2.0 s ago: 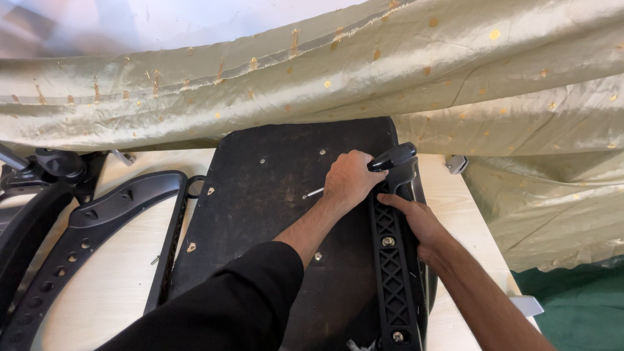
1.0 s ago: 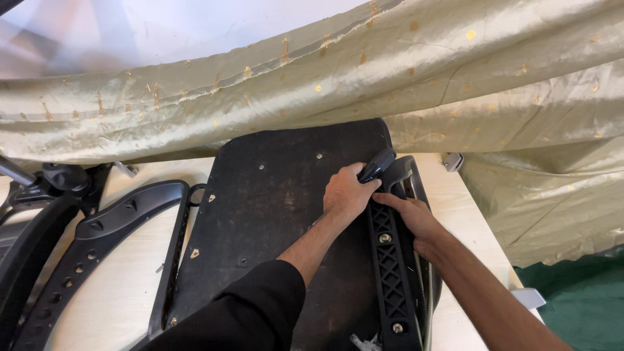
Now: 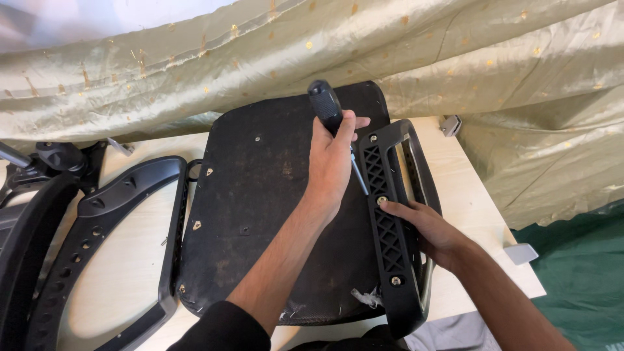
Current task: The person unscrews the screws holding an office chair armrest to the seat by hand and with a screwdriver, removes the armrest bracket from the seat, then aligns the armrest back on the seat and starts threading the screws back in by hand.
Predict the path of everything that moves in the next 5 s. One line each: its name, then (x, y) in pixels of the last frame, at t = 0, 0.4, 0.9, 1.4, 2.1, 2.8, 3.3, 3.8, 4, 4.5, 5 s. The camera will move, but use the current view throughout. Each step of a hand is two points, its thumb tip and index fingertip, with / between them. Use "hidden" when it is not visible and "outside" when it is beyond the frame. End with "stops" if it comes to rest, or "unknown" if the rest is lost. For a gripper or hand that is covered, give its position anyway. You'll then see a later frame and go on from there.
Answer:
black-handled screwdriver: (336, 129) (339, 126) (342, 131) (348, 140) (361, 135) (367, 132) (365, 133) (368, 131) (368, 132) (378, 130) (380, 135)
left hand: (349, 113)/(352, 116) (358, 117)/(355, 118) (363, 124)/(356, 120) (367, 134)/(359, 128) (376, 147)/(367, 120) (385, 143)/(372, 109) (382, 141)/(369, 107) (379, 143)/(363, 107) (383, 136)/(357, 115) (391, 145)/(371, 106) (406, 143)/(383, 131)

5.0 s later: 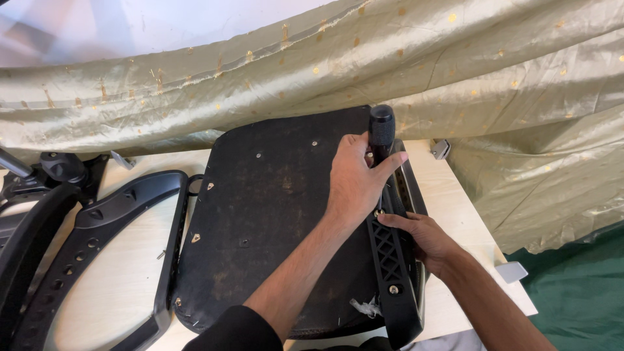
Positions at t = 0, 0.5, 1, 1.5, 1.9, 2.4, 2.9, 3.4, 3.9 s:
black-handled screwdriver: (381, 151) (374, 150) (364, 155) (372, 150) (377, 152) (372, 155) (364, 153) (368, 153) (356, 159)
left hand: (404, 158)/(384, 148) (387, 161)/(374, 127) (385, 157)/(357, 149) (381, 158)/(363, 128) (391, 165)/(374, 140) (390, 162)/(374, 139) (382, 158)/(369, 127) (381, 159)/(368, 122) (367, 166)/(351, 129)

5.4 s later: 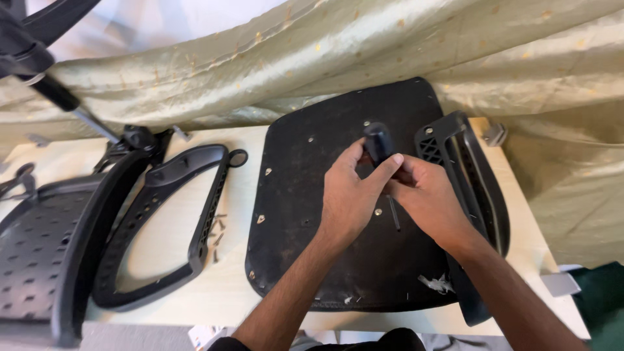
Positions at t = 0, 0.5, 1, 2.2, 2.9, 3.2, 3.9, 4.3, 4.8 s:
black-handled screwdriver: (384, 166) (412, 200) (369, 220) (326, 184) (290, 150) (305, 158) (319, 189) (358, 277) (347, 302)
black plastic loop armrest: (164, 226) (164, 226) (140, 234) (98, 215) (81, 191) (159, 202) (71, 238) (99, 223) (125, 221)
left hand: (394, 160)/(381, 148) (283, 217)/(277, 206) (223, 223)/(214, 218) (193, 216)/(203, 195) (167, 153)/(149, 140) (227, 226)/(236, 229) (233, 196)/(253, 202) (228, 202)/(243, 201) (229, 195)/(240, 201)
right hand: (381, 177)/(375, 170) (383, 200)/(378, 201) (310, 214)/(325, 231) (243, 201)/(248, 174) (206, 185)/(228, 176) (209, 184)/(224, 182) (233, 194)/(247, 210) (311, 296)/(317, 285) (299, 307)/(312, 301)

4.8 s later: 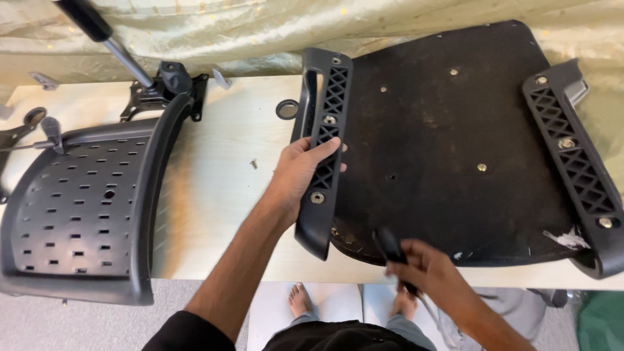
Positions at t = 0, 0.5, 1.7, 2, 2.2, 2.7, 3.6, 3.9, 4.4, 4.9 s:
black-handled screwdriver: (398, 261) hidden (210, 215) stops
black chair seat: (439, 146) (439, 146) (439, 146) (439, 146) (439, 146) (441, 145) (473, 142) stops
black plastic loop armrest: (321, 148) (328, 165) (333, 164) (335, 163) (332, 157) (324, 156) (332, 168) (331, 166) (331, 157) (328, 157)
left hand: (335, 139)/(338, 148) (322, 156)/(336, 146) (285, 157)/(284, 158) (349, 145)/(352, 152) (346, 141)/(348, 146) (340, 138)/(342, 143) (348, 153)/(327, 117) (339, 152)/(349, 162) (336, 140)/(351, 156) (335, 136)/(353, 155)
right hand: (391, 264)/(394, 259) (330, 160)/(322, 167) (348, 163)/(333, 180) (368, 185)/(358, 206) (406, 251)/(407, 285) (420, 238)/(409, 251) (473, 243)/(443, 242) (467, 239)/(436, 242) (425, 260)/(418, 284) (323, 256)/(353, 187)

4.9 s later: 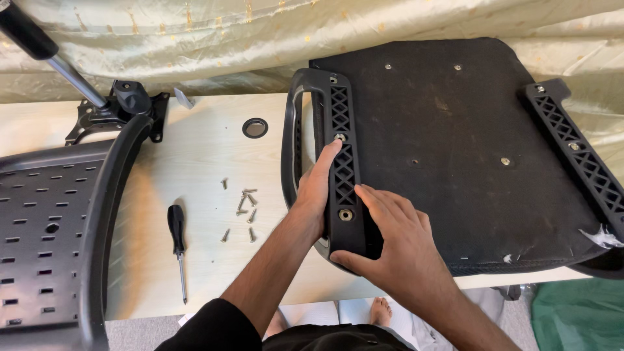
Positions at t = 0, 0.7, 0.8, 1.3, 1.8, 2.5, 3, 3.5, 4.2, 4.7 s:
silver screw: (252, 234) (252, 234) (248, 242) (297, 225) (375, 199) (362, 215) (361, 216) (353, 213) stops
left hand: (336, 143)/(347, 165) (334, 144)/(335, 167) (334, 146)/(332, 169) (338, 143)/(333, 169) (349, 158)/(355, 164) (357, 163)/(355, 166) (358, 154)/(361, 166) (352, 151)/(355, 164) stops
right hand: (336, 260)/(358, 189) (237, 254)/(248, 238) (235, 246)/(248, 235) (276, 307)/(288, 307) (383, 209)/(372, 195) (372, 221)/(368, 207) (369, 222)/(368, 211) (356, 219)/(353, 210) stops

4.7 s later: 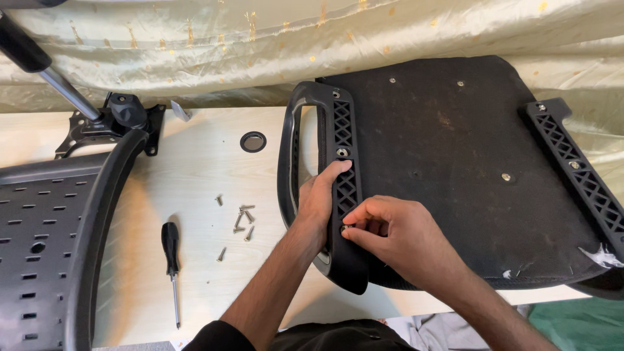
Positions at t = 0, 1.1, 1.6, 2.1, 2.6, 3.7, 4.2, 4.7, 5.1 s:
right hand: (348, 235)/(347, 227) (360, 226)/(345, 218) (359, 231)/(353, 209) (352, 233)/(357, 226) (346, 233)/(364, 232) (347, 235)/(369, 237) (349, 240)/(362, 234) (347, 239)/(356, 233) (347, 237)/(350, 232)

